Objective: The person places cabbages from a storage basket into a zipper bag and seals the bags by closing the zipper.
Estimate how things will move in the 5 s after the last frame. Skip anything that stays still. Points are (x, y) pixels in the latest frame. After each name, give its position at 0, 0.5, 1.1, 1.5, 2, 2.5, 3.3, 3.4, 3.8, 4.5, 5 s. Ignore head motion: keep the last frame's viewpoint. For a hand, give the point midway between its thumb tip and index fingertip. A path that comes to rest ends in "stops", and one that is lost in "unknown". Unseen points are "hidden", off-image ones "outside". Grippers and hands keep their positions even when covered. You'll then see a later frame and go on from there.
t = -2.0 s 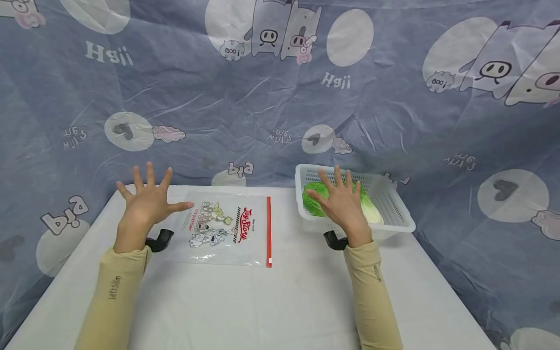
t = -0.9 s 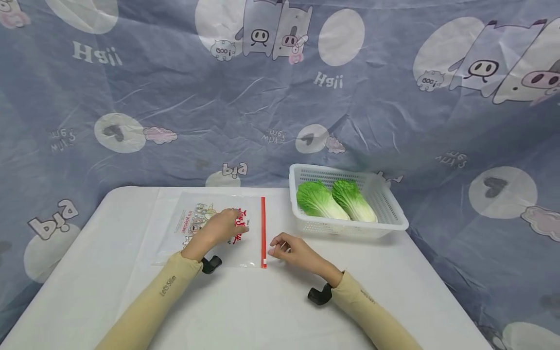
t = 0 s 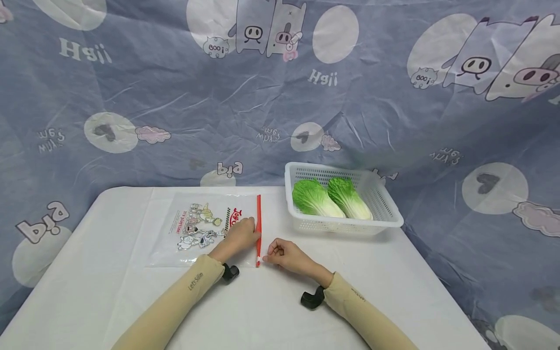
clear printed bag with red zipper: (205, 229) (201, 226) (194, 225) (193, 220) (199, 214) (197, 214) (193, 221) stops
left hand: (262, 234) (254, 236) (244, 226) (227, 207) (209, 199) (211, 197) (221, 207) (222, 208) stops
right hand: (274, 258) (268, 248) (251, 227) (251, 218) (253, 218) (253, 216) (252, 216) (252, 215) (258, 207) (310, 194) (326, 201)

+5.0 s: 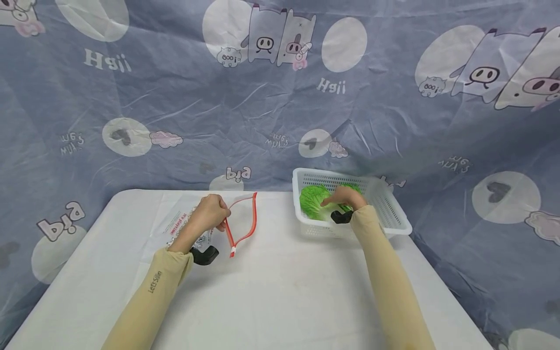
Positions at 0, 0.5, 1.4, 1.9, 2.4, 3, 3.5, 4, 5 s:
green and white napa cabbage: (324, 206) (324, 206) (329, 178) (308, 170) (267, 186) (256, 200) (256, 206) (246, 218) (238, 222)
left hand: (233, 214) (233, 214) (231, 215) (232, 214) (233, 212) (233, 207) (234, 209) (236, 211) (239, 200)
right hand: (334, 206) (331, 207) (340, 178) (319, 173) (278, 187) (267, 203) (266, 207) (255, 219) (246, 209)

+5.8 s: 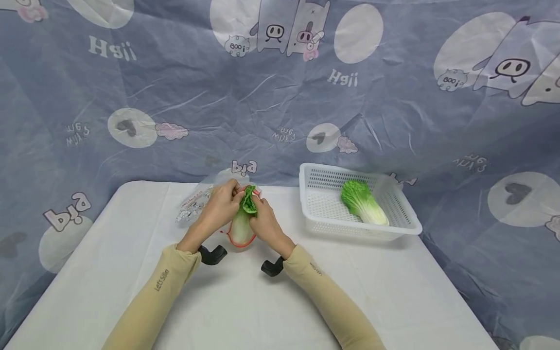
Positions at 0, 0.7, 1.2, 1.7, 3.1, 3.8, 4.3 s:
clear printed bag with red zipper: (210, 209) (207, 218) (210, 216) (212, 219) (210, 221) (229, 210) (250, 208)
green and white napa cabbage: (244, 215) (244, 220) (244, 223) (244, 224) (240, 224) (255, 212) (257, 209)
left hand: (248, 195) (252, 200) (255, 205) (254, 204) (247, 202) (243, 235) (241, 221)
right hand: (255, 206) (254, 216) (257, 217) (264, 215) (269, 206) (289, 193) (295, 190)

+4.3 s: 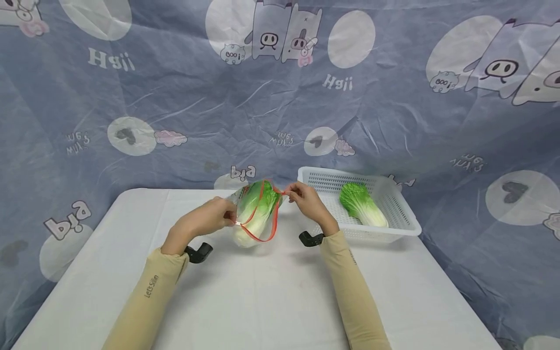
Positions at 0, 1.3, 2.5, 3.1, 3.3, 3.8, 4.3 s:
clear printed bag with red zipper: (248, 212) (249, 200) (254, 209) (213, 212) (212, 223) (214, 236) (217, 233)
green and white napa cabbage: (255, 213) (249, 210) (252, 224) (211, 231) (209, 236) (210, 247) (213, 244)
left hand: (239, 225) (203, 171) (232, 184) (197, 165) (214, 186) (235, 223) (241, 211)
right hand: (292, 193) (315, 168) (309, 175) (275, 187) (270, 188) (269, 195) (264, 195)

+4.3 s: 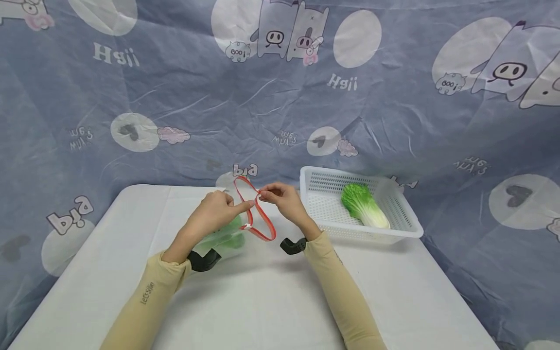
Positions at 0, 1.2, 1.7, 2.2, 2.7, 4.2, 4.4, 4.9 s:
clear printed bag with red zipper: (220, 231) (226, 239) (224, 239) (223, 239) (223, 239) (225, 241) stops
green and white napa cabbage: (365, 206) (365, 206) (365, 206) (364, 206) (359, 189) (271, 212) (269, 214) (267, 216)
right hand: (267, 194) (358, 200) (373, 203) (375, 211) (366, 190) (278, 226) (279, 226) (276, 220)

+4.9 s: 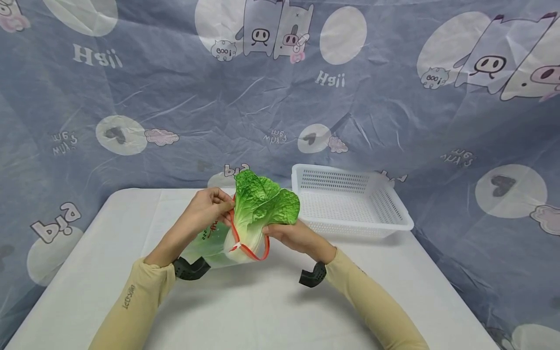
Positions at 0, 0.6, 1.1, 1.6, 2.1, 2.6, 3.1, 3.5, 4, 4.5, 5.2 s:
clear printed bag with red zipper: (216, 244) (216, 248) (216, 251) (211, 250) (210, 251) (210, 250) (210, 250) (208, 249) (207, 249) (203, 269) (209, 269)
green and white napa cabbage: (204, 251) (201, 252) (202, 257) (198, 258) (199, 260) (198, 259) (197, 257) (196, 256) (196, 258) (185, 290) (188, 290)
green and white napa cabbage: (255, 216) (247, 234) (245, 239) (242, 241) (237, 245) (238, 243) (238, 240) (238, 239) (233, 240) (231, 252) (239, 249)
left hand: (239, 205) (241, 205) (247, 213) (248, 214) (252, 212) (252, 216) (248, 215) (246, 213) (246, 214) (250, 225) (246, 221)
right hand: (266, 219) (255, 233) (253, 238) (252, 233) (248, 239) (253, 237) (256, 240) (268, 235) (254, 229) (252, 230) (260, 229)

